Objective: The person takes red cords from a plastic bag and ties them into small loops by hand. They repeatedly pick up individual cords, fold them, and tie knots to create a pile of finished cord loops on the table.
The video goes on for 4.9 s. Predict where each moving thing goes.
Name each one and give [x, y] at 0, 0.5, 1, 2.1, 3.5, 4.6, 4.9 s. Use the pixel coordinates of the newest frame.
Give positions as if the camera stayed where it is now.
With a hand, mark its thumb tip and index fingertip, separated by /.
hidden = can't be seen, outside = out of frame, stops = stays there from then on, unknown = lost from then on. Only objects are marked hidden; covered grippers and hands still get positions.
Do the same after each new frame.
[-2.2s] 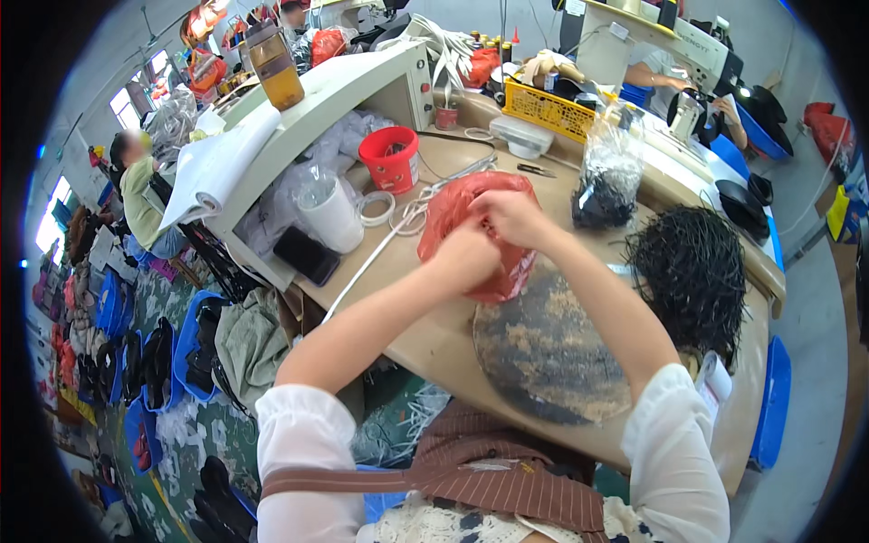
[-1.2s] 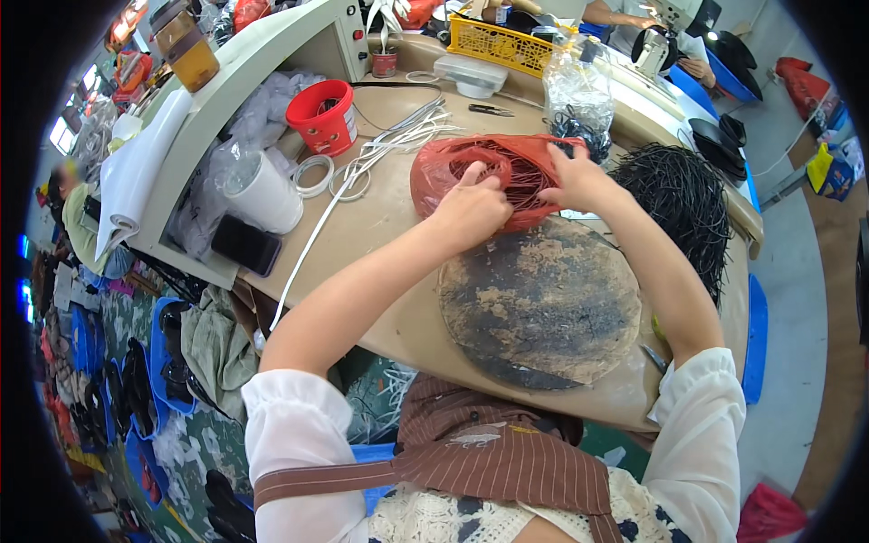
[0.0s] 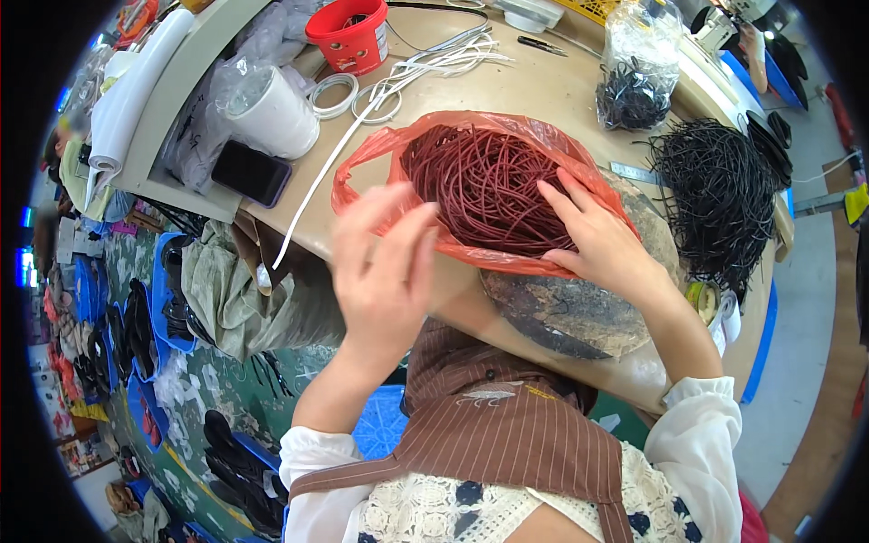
red plastic bag of cords: [478, 190] [502, 190] [411, 62] [414, 83] stops
loose tangle of red cords: hidden hidden hidden [541, 234] [536, 200] [540, 207] [540, 207]
left hand: [444, 236]/[434, 209] [506, 156]/[496, 137] [387, 51]/[384, 32] [519, 327]/[534, 303] [536, 409]/[539, 404] [526, 333]/[548, 324] [535, 329]/[550, 354]
right hand: [555, 256]/[549, 181] [568, 264]/[577, 191] [498, 78]/[509, 25] [615, 298]/[613, 257] [618, 245]/[616, 235] [617, 323]/[602, 321] [516, 298]/[505, 284]

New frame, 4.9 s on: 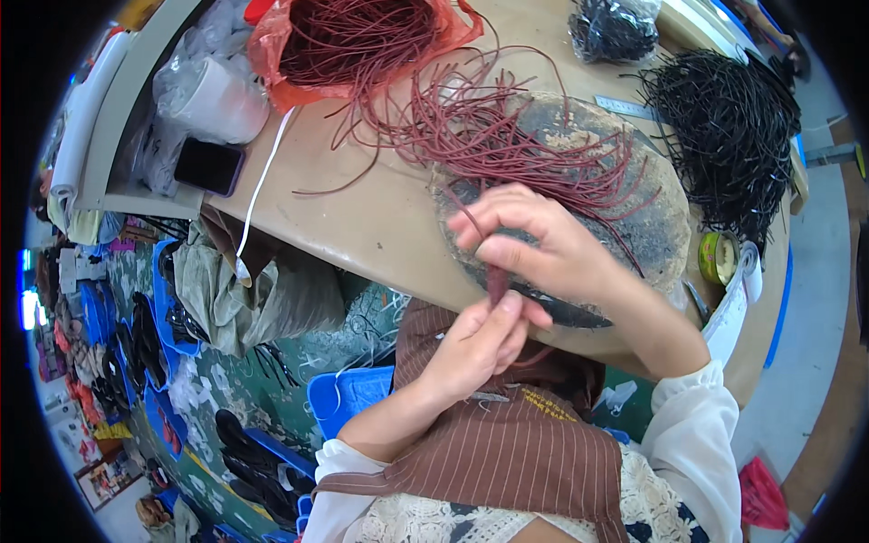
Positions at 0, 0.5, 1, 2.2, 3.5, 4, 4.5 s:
loose tangle of red cords: [509, 147] [491, 111] [498, 110] [497, 116] [507, 109] [487, 100] [487, 100]
bundle of red cords: [497, 288] [318, 295] [374, 272] [437, 234] [393, 273] [462, 229] [464, 249]
left hand: [515, 296]/[538, 326] [295, 258]/[319, 243] [378, 244]/[417, 238] [442, 204]/[483, 192] [404, 234]/[446, 221] [480, 191]/[491, 173] [496, 234]/[492, 206]
right hand: [485, 257]/[472, 242] [518, 119]/[523, 105] [559, 75]/[546, 72] [502, 241]/[482, 222] [570, 121]/[553, 109] [509, 189]/[504, 175] [491, 221]/[479, 205]

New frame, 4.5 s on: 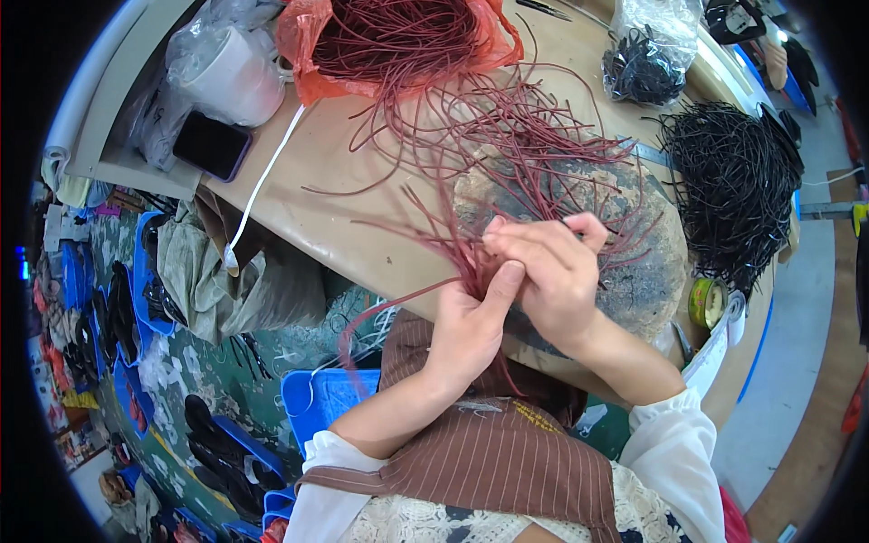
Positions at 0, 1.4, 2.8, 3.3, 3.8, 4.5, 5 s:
loose tangle of red cords: [527, 136] [535, 152] [539, 138] [533, 140] [527, 137] stops
bundle of red cords: [478, 278] [354, 325] [377, 316] [388, 315] [467, 311] [405, 321] [406, 319]
left hand: [512, 268]/[507, 236] [323, 274]/[376, 250] [370, 268]/[409, 253] [383, 267]/[429, 256] [482, 270]/[512, 268] [396, 276]/[434, 285] [401, 273]/[432, 282]
right hand: [508, 254]/[501, 239] [590, 221]/[596, 207] [605, 211]/[603, 204] [595, 253]/[596, 243] [561, 316]/[557, 297] [591, 229]/[590, 223] [564, 248]/[568, 236]

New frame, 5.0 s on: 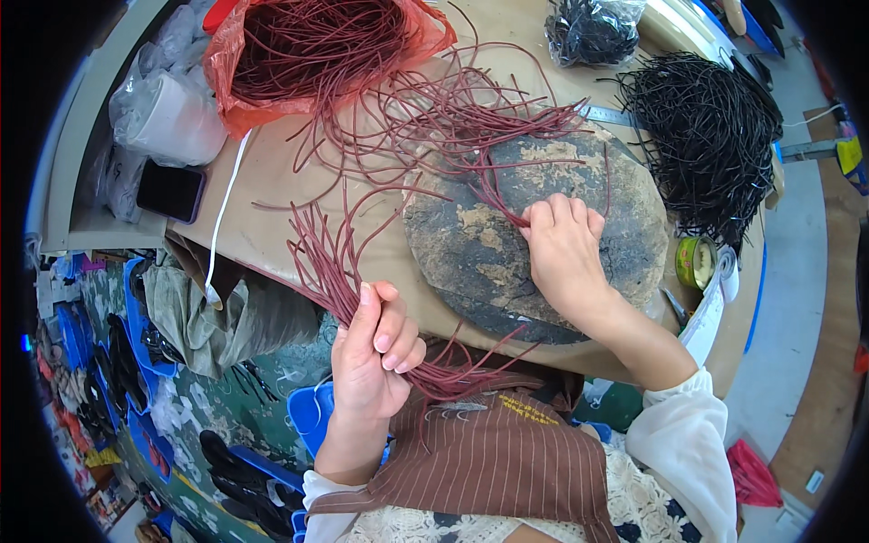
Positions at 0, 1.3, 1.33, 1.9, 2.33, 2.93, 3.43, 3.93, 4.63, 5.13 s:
loose tangle of red cords: [462, 122] [446, 121] [442, 119] [450, 125] [426, 132] [440, 129] [426, 121] [436, 129] [420, 129] [420, 129]
bundle of red cords: [369, 333] [302, 365] [307, 367] [349, 348] [331, 354] [344, 332] [374, 342] [376, 359] [349, 366] [374, 367]
left hand: [358, 287]/[389, 292] [272, 333]/[296, 326] [282, 329]/[306, 320] [335, 308]/[367, 285] [306, 321]/[334, 281] [323, 298]/[346, 290] [382, 318]/[408, 318] [384, 334]/[405, 313] [344, 322]/[376, 297] [362, 324]/[401, 289]
right hand: [530, 230]/[532, 216] [509, 107]/[514, 93] [511, 106]/[513, 93] [557, 94]/[533, 107] [590, 99]/[567, 92] [492, 171]/[491, 153] [514, 131]/[498, 129] [511, 153]/[510, 141] [623, 1]/[592, 19] [486, 285]/[476, 265]

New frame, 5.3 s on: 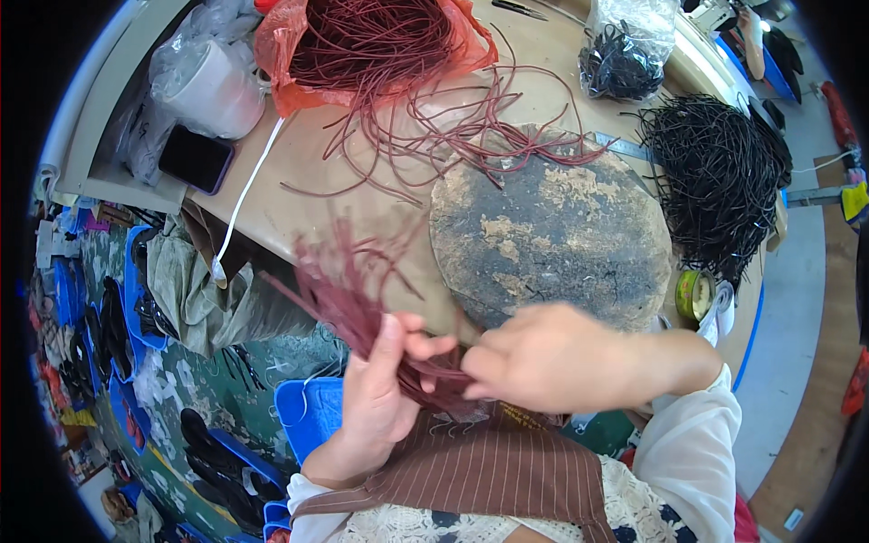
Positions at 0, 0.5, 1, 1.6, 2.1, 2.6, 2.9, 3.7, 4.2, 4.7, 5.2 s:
loose tangle of red cords: [468, 136] [474, 121] [476, 120] [462, 131] [469, 130] [461, 116] [429, 136] [429, 136] [429, 136] [419, 131] [415, 138]
bundle of red cords: [391, 353] [356, 354] [353, 361] [405, 353] [372, 360] [373, 364] [365, 359] [590, 275] [611, 263] [597, 252] [597, 252]
left hand: [375, 318]/[409, 312] [338, 312]/[372, 322] [336, 314]/[370, 291] [369, 316]/[425, 292] [353, 324]/[386, 346] [357, 322]/[389, 341] [347, 317]/[376, 330] [620, 264]/[619, 296] [641, 256]/[625, 245] [469, 276]/[473, 245] [407, 266]/[411, 245]
right hand: [496, 352]/[497, 335] [549, 133]/[543, 122] [612, 84]/[584, 82] [498, 372]/[484, 357] [562, 160]/[555, 139] [547, 132]/[538, 125] [608, 221]/[595, 224] [644, 288]/[633, 284] [633, 139]/[626, 128] [521, 89]/[511, 81] [511, 85]/[510, 76]

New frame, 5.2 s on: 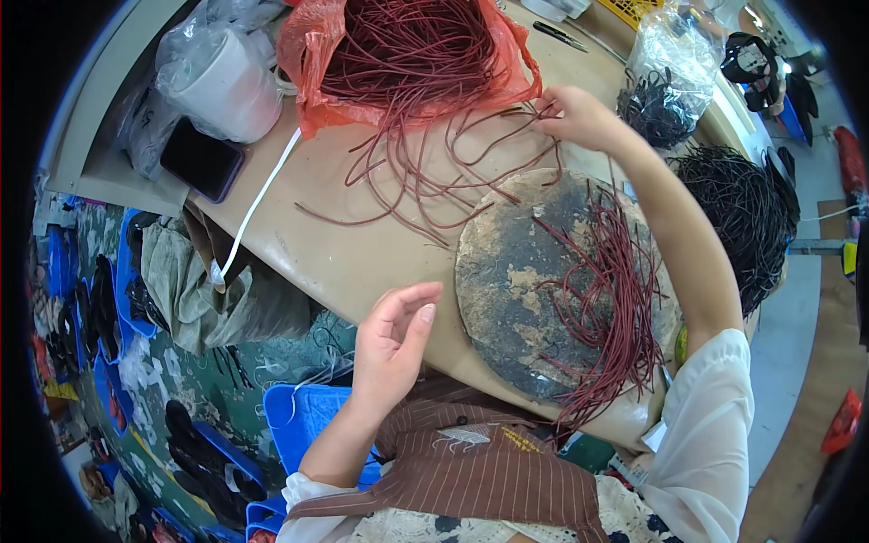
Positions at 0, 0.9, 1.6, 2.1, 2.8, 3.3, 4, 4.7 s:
loose tangle of red cords: [441, 166] [419, 186] [419, 186] [419, 186] [420, 172] hidden hidden hidden
few red cord strands: hidden hidden hidden hidden [401, 235] [381, 201] [403, 158] [459, 243]
left hand: [429, 310]/[433, 288] [436, 311]/[440, 290] [399, 294]/[398, 273] [392, 245]/[395, 214] [388, 251]/[395, 229] [388, 251]/[388, 228] [389, 177]/[376, 164] [411, 271]/[410, 253]
right hand: [546, 119]/[545, 109] [529, 113]/[525, 114] [621, 127]/[611, 105] [548, 251]/[561, 216] [468, 164]/[469, 166] [714, 229]/[704, 215] [452, 133]/[439, 114] [541, 225]/[527, 210]

